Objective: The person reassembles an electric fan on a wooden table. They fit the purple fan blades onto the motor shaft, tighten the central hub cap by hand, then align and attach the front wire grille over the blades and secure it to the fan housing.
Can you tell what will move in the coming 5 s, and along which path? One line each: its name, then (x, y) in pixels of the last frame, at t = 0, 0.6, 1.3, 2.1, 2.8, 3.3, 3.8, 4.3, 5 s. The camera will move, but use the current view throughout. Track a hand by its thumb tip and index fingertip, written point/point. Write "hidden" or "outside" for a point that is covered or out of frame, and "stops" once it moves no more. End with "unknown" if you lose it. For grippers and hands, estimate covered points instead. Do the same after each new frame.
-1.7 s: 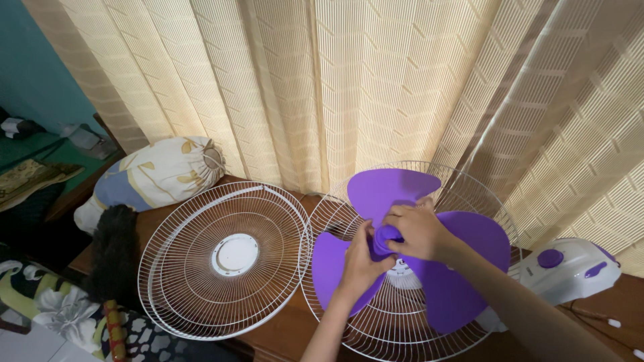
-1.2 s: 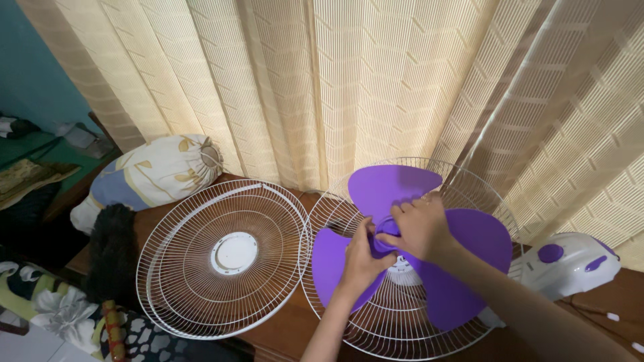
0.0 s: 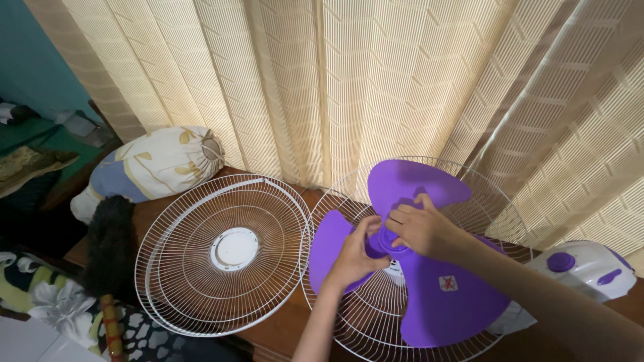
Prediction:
purple hub cap: (389, 237) (390, 231) (408, 229) stops
white front wire grille with logo: (234, 249) (234, 249) (234, 249) (225, 244) (205, 241) (234, 197) (319, 215) (410, 179) (410, 106)
left hand: (389, 264)/(381, 219) (383, 268)/(366, 238) (266, 302)/(255, 286) (159, 287)/(154, 285) (125, 261)/(145, 258) (154, 259)/(164, 249) (159, 171)/(166, 149) (239, 135)/(211, 125) (277, 182)/(287, 187)
right hand: (393, 247)/(387, 226) (395, 245)/(389, 217) (360, 286)/(361, 256) (259, 306)/(269, 284) (228, 305)/(231, 310) (346, 229)/(336, 219) (532, 215)/(509, 221) outside (591, 164)/(615, 128)

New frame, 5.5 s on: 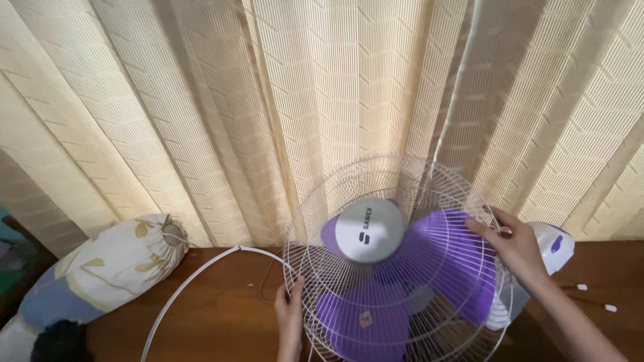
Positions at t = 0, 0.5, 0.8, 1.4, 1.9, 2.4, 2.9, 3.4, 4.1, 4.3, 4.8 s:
white front wire grille with logo: (370, 231) (380, 252) (380, 259) (376, 263) (379, 271) (380, 280) (376, 267) (370, 292) (374, 289) (372, 284) (366, 298)
left hand: (300, 280)/(299, 285) (310, 307)/(296, 299) (313, 312)/(295, 299) (301, 259)/(299, 254) (304, 271)/(298, 261) (307, 275)/(294, 261) (307, 258)/(304, 245) (294, 271)/(297, 266) (300, 312)/(305, 313) (302, 309)/(305, 313) (300, 321)/(304, 322)
right hand: (473, 225)/(494, 212) (484, 247)/(491, 237) (488, 255)/(504, 241) (483, 268)/(496, 244) (483, 273)/(500, 246) (477, 284)/(492, 255) (473, 283)/(487, 257) (465, 325)/(482, 301) (471, 328)/(485, 312) (465, 320)/(494, 298) (461, 325)/(516, 300)

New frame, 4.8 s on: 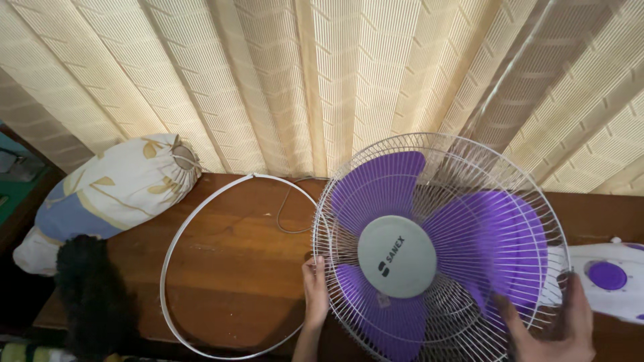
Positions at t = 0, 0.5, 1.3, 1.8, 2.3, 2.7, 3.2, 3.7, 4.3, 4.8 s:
white front wire grille with logo: (396, 256) (397, 256) (400, 258) (429, 244) (421, 249) (419, 250) (421, 249) stops
white plastic grille rim ring: (243, 266) (243, 266) (243, 266) (243, 266) (243, 266) (243, 266) (243, 266) (235, 268) (144, 341) outside
left hand: (319, 260)/(320, 259) (318, 255)/(323, 255) (319, 253)/(320, 252) (341, 245)/(337, 242) (339, 250)/(333, 238) (337, 250)/(332, 239) (338, 253)/(324, 243) (292, 326)/(291, 305) outside outside
right hand: (501, 296)/(574, 280) (498, 293)/(568, 274) (510, 304)/(542, 271) (543, 283)/(572, 250) (540, 285)/(597, 252) (533, 288)/(592, 257) (545, 300)/(601, 276) (451, 322)/(501, 298) (327, 285)/(310, 284) (291, 284)/(294, 251)

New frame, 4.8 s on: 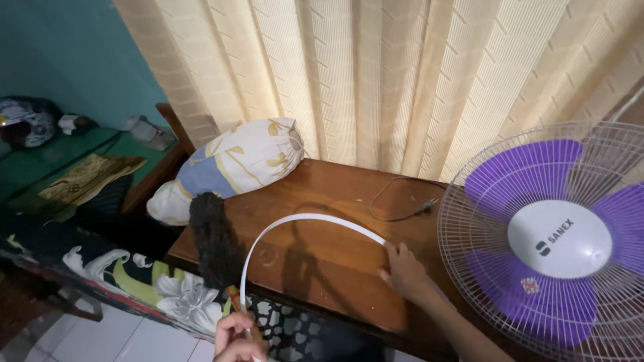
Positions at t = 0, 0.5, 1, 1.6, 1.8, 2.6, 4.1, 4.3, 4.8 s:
white plastic grille rim ring: (322, 297) (327, 296) (490, 268) (578, 254) (567, 255) (570, 258) (551, 265) (547, 262) (542, 263)
left hand: (265, 346)/(259, 351) (252, 286)/(247, 276) (331, 216)/(331, 207) (475, 150)/(471, 147) (471, 156)/(470, 156) (480, 155)/(480, 153) (428, 195)/(426, 194) (418, 209)/(418, 208) (405, 253)/(403, 255)
right hand: (381, 271)/(389, 241) (405, 260)/(408, 254) outside/(638, 167) outside outside outside outside outside outside

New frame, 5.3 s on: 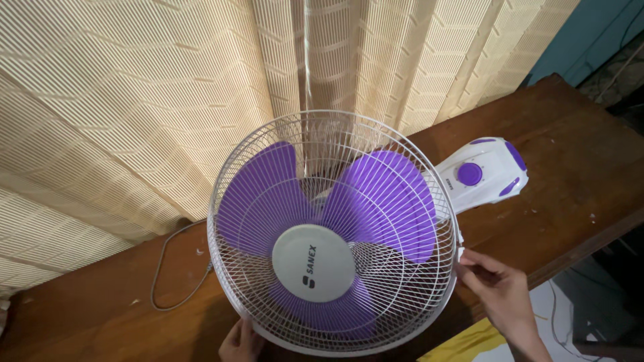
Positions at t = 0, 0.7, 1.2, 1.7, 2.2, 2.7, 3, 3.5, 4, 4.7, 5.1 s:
white plastic grille rim ring: (333, 233) (335, 233) (334, 231) (339, 221) (343, 222) (334, 219) (334, 211) (335, 215) (348, 213) stops
left hand: (248, 316)/(253, 313) (254, 320)/(255, 315) (261, 326)/(259, 317) (271, 323)/(272, 312) (281, 330)/(280, 319) (283, 338)/(277, 324) (278, 326)/(277, 319) (257, 309)/(260, 303) (256, 306)/(261, 290) (255, 305)/(257, 288) (247, 297)/(254, 285)
right hand: (461, 269)/(459, 251) (461, 280)/(460, 259) (458, 285)/(461, 257) (453, 297)/(458, 266) (451, 304)/(465, 268) (434, 322)/(442, 285) (439, 319)/(444, 282) (441, 312)/(444, 275) (445, 308)/(448, 275) (446, 308)/(450, 277) (450, 303)/(453, 273)

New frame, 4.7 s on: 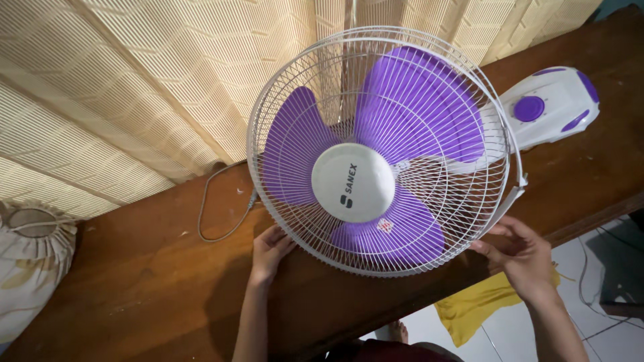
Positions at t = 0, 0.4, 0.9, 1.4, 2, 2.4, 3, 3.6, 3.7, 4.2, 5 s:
white plastic grille rim ring: (385, 151) (384, 150) (382, 154) (380, 162) (373, 175) (376, 172) (376, 173) (379, 177) (379, 175) stops
left hand: (289, 238)/(290, 224) (282, 229)/(287, 220) (272, 217)/(281, 212) (265, 208)/(274, 202) (250, 189)/(257, 184) (249, 140)/(257, 138) (257, 120)/(270, 124) (264, 118)/(277, 121) (265, 107)/(276, 107) (272, 92)/(280, 92) (282, 78)/(289, 75)
right hand: (478, 244)/(485, 215) (483, 238)/(488, 211) (501, 211)/(504, 199) (505, 203)/(502, 193) (511, 183)/(511, 167) (513, 153)/(512, 139) (511, 132)/(510, 120) (509, 122)/(499, 109) (506, 119)/(493, 105) (498, 102)/(490, 91) (485, 87)/(470, 100)

